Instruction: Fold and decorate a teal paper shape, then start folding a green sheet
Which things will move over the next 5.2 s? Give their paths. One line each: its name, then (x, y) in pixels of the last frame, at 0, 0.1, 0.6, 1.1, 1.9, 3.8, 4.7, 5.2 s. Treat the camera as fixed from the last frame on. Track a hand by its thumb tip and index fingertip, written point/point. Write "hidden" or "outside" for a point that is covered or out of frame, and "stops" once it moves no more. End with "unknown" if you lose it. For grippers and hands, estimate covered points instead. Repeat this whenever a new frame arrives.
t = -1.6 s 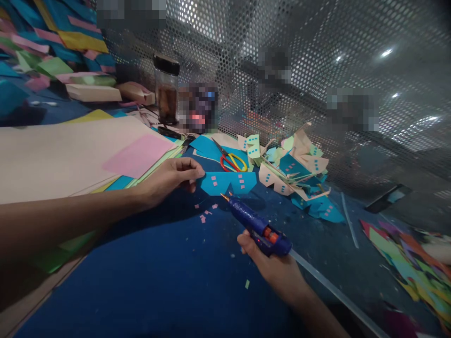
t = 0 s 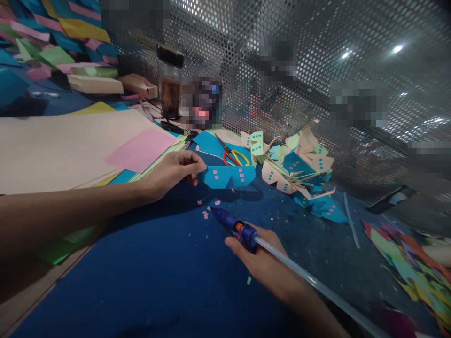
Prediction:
teal paper glasses with pink squares: (230, 176) (230, 175) (230, 176) (230, 177) (230, 177) (230, 195) stops
blue hot glue gun: (237, 227) (239, 227) (238, 231) (237, 238) (238, 236) (264, 240) (253, 251) (257, 241)
left hand: (209, 167)/(203, 171) (209, 167)/(203, 171) (209, 168)/(203, 172) (209, 169)/(204, 172) (209, 168)/(203, 172) (214, 184)/(208, 186) (220, 190)/(215, 198) (209, 174)/(209, 176)
right hand: (229, 238)/(235, 245) (231, 238)/(238, 248) (230, 241)/(239, 250) (231, 251)/(241, 258) (232, 248)/(241, 256) (243, 245)/(252, 253) (249, 243)/(246, 253) (250, 239)/(253, 249)

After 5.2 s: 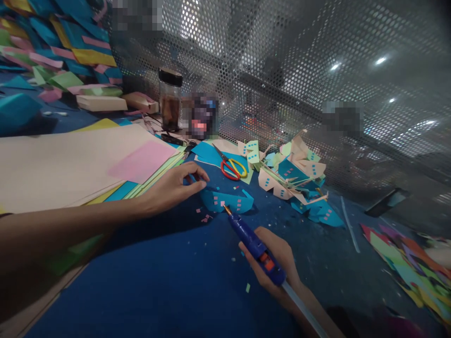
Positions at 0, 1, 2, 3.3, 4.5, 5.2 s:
teal paper glasses with pink squares: (228, 201) (229, 193) (232, 196) (232, 199) (230, 190) (233, 212)
blue hot glue gun: (255, 248) (273, 218) (248, 244) (246, 243) (297, 218) (328, 247)
left hand: (207, 184)/(207, 185) (208, 183)/(204, 188) (209, 184)/(203, 190) (209, 186)/(204, 191) (206, 179)/(201, 183) (210, 202)/(202, 201)
right hand: (248, 246)/(251, 256) (259, 234)/(261, 253) (245, 250)/(247, 251) (243, 248)/(246, 249) (275, 223)/(274, 222) (310, 239)/(307, 244)

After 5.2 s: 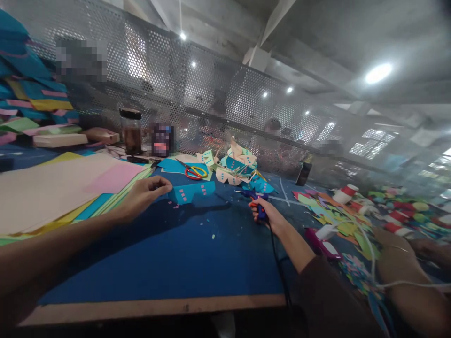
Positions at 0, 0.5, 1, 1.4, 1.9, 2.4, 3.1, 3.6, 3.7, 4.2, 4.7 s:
teal paper glasses with pink squares: (193, 192) (194, 198) (194, 199) (194, 200) (194, 201) (195, 202) (198, 207) (201, 205) stops
blue hot glue gun: (257, 199) (260, 204) (267, 195) (263, 200) (258, 202) (256, 204) stops
left hand: (175, 186)/(170, 190) (175, 191)/(171, 195) (175, 193)/(171, 196) (175, 194)/(170, 197) (175, 195)/(170, 200) (176, 196)/(171, 200) (178, 196)/(173, 203) (178, 196)/(180, 196) (177, 195)/(179, 192) (178, 198)/(180, 201) (176, 198)/(176, 201)
right hand: (251, 202)/(250, 205) (253, 206)/(254, 212) (261, 199)/(259, 201) (259, 204)/(255, 210) (253, 207)/(257, 216) (258, 198)/(262, 210) (216, 197)/(213, 202) (221, 197)/(217, 201) (221, 197)/(217, 201) (219, 199)/(215, 201) (223, 193)/(217, 194)

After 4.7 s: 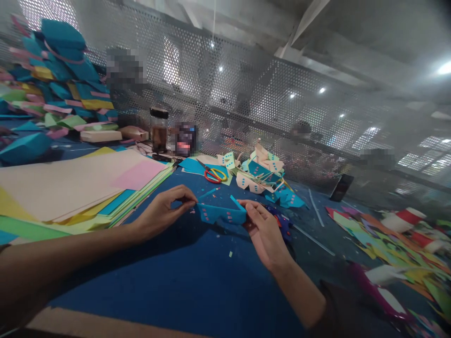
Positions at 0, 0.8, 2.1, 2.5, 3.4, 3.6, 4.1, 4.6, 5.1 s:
teal paper glasses with pink squares: (221, 214) (221, 222) (211, 205) (210, 200) (205, 204) (205, 202) (203, 199) (204, 200) (205, 213)
left hand: (194, 202)/(195, 206) (195, 200)/(198, 203) (217, 221)/(218, 220) (217, 220)/(220, 223) (220, 223)/(219, 227) stops
right hand: (247, 204)/(240, 204) (235, 218)/(234, 210) (225, 223)/(226, 220) (225, 223)/(225, 223) (224, 223)/(224, 226) (224, 224)/(224, 227) (223, 225)/(223, 229) (223, 224)/(224, 230) (228, 218)/(224, 227)

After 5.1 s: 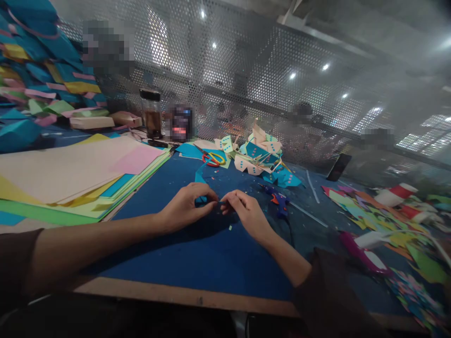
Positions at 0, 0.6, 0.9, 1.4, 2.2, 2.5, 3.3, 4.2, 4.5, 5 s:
right hand: (226, 195)/(222, 204) (222, 199)/(222, 206) (228, 197)/(226, 197) (222, 203)/(219, 199) (221, 206)/(220, 202) (221, 206)/(220, 203) (221, 204)/(221, 206) (225, 198)/(222, 202) (224, 199)/(225, 200) (221, 201)/(222, 204)

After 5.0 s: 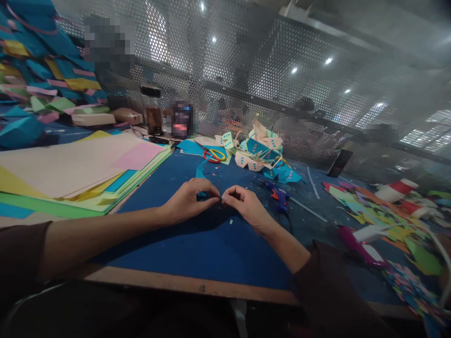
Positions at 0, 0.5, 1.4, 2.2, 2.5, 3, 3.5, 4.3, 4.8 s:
teal paper glasses with pink squares: (202, 192) (204, 192) (203, 190) (202, 175) (201, 174) (201, 174) (201, 175) (204, 191) (204, 192)

